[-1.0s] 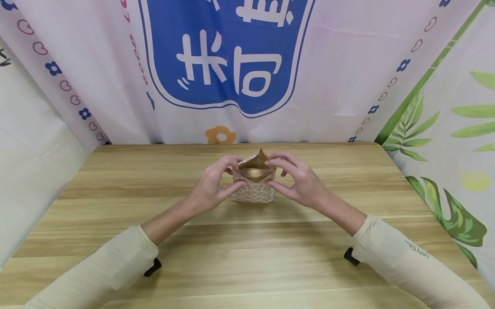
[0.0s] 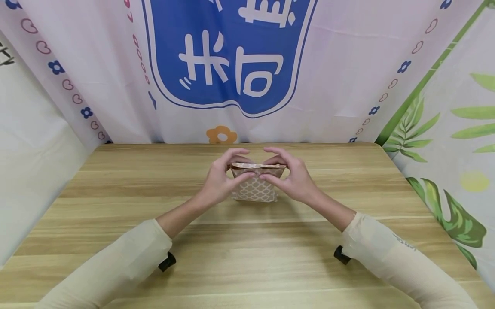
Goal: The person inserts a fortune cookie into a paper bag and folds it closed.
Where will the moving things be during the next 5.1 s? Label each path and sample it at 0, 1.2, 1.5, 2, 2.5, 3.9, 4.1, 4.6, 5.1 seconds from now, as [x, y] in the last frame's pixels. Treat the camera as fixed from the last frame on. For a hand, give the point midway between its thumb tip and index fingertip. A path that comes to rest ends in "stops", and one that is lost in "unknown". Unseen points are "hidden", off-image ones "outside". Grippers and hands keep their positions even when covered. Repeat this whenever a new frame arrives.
tan and white patterned paper bag: [256, 183] [257, 189] [257, 189] [254, 192] [256, 194] stops
left hand: [245, 164] [244, 165] [242, 163] [242, 166] [242, 168] [238, 176] [239, 177] [244, 173] [256, 171]
right hand: [255, 164] [256, 163] [256, 163] [261, 167] [264, 169] [269, 175] [267, 176] [265, 170] [263, 167]

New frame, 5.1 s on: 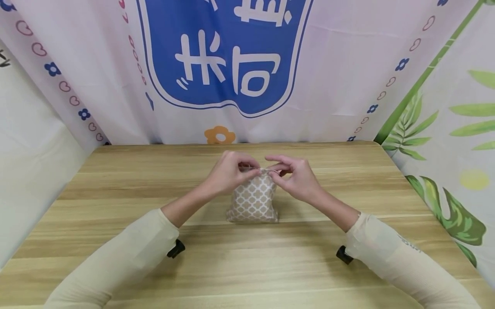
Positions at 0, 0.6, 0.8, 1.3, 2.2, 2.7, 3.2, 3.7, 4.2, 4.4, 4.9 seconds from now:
tan and white patterned paper bag: [254, 197] [253, 196] [255, 199] [257, 203] [260, 201] [260, 201] [264, 197] [261, 198] stops
left hand: [254, 171] [254, 171] [255, 171] [255, 173] [248, 173] [243, 171] [238, 172] [246, 172] [255, 173] [252, 173] [248, 170]

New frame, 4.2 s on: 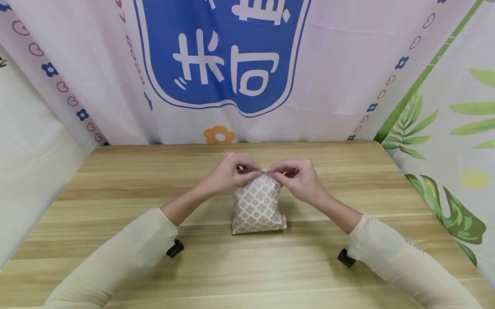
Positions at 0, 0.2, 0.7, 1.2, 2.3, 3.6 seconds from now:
left hand: [254, 173] [251, 173] [247, 170] [244, 171] [235, 172] [235, 180]

